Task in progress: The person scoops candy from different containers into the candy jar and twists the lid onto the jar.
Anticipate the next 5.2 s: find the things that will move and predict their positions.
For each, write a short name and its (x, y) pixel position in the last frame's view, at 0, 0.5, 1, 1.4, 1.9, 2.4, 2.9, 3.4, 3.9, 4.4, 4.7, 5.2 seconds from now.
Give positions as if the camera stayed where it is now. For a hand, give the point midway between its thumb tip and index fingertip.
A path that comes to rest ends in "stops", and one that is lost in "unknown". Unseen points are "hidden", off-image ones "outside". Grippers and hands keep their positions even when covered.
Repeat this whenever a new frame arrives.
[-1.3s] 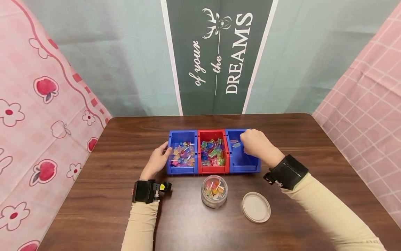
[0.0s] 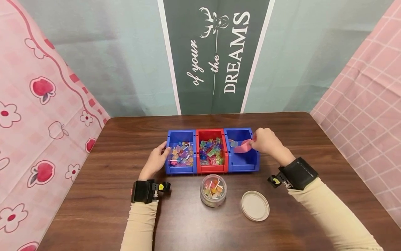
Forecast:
right hand: (260, 144) (257, 152) (252, 157) (250, 160) (250, 160) (246, 160) (245, 157) (247, 157) (250, 158) (254, 158) (256, 158) (259, 159)

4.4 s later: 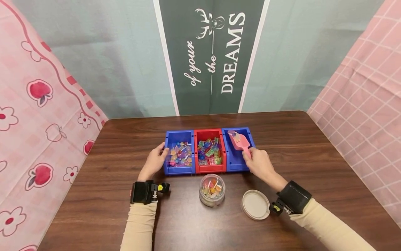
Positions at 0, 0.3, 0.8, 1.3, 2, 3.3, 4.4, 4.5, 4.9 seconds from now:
pink plastic scoop: (240, 142) (242, 143) (243, 143) (243, 147) (239, 161) (232, 178) (231, 179) (231, 179) (228, 178)
right hand: (251, 157) (253, 157) (257, 158) (260, 160) (259, 169) (253, 179) (252, 178) (252, 179) (248, 178)

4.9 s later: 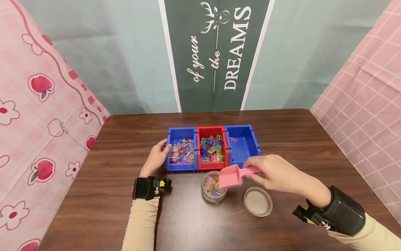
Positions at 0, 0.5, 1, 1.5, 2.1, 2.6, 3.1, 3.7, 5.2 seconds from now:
pink plastic scoop: (231, 176) (217, 169) (202, 158) (187, 155) (186, 155) (184, 158) hidden hidden (183, 156)
right hand: (252, 176) (235, 169) (214, 157) (202, 153) (188, 147) (187, 154) (182, 159) (180, 161) (227, 146)

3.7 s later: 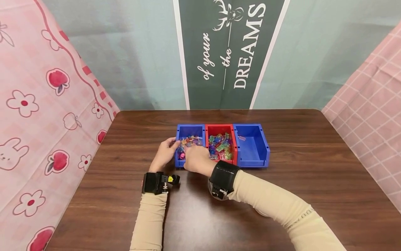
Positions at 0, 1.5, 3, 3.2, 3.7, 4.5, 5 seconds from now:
left hand: (182, 141) (181, 140) (180, 141) (185, 154) (197, 171) (191, 169) (184, 163)
right hand: (189, 159) (236, 145) (270, 145) stops

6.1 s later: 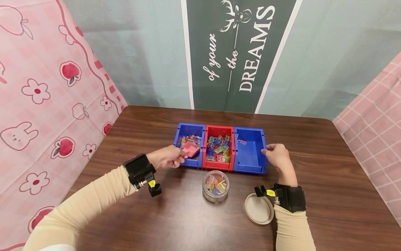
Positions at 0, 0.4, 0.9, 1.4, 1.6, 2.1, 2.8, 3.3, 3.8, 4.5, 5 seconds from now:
pink plastic scoop: (190, 150) (191, 146) (192, 141) (193, 141) (193, 141) (193, 141) (192, 140) (188, 142) (187, 147) (191, 155) (194, 161)
left hand: (189, 156) (192, 154) (195, 152) (196, 151) (197, 151) (197, 150) (192, 152) (183, 157) (179, 161) (179, 169) (180, 174)

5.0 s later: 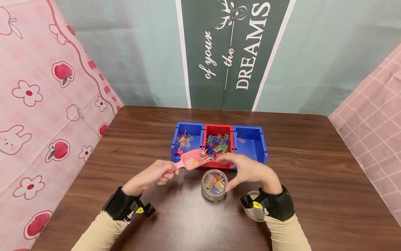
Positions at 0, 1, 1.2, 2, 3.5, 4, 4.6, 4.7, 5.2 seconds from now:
pink plastic scoop: (193, 160) (197, 173) (200, 173) (202, 173) (182, 152) (185, 147) (180, 134) (181, 130) (188, 131)
left hand: (179, 174) (181, 182) (184, 180) (189, 178) (178, 157) (182, 160) (173, 142) (174, 138) (186, 138)
right hand: (226, 176) (220, 181) (220, 181) (220, 180) (269, 146) stops

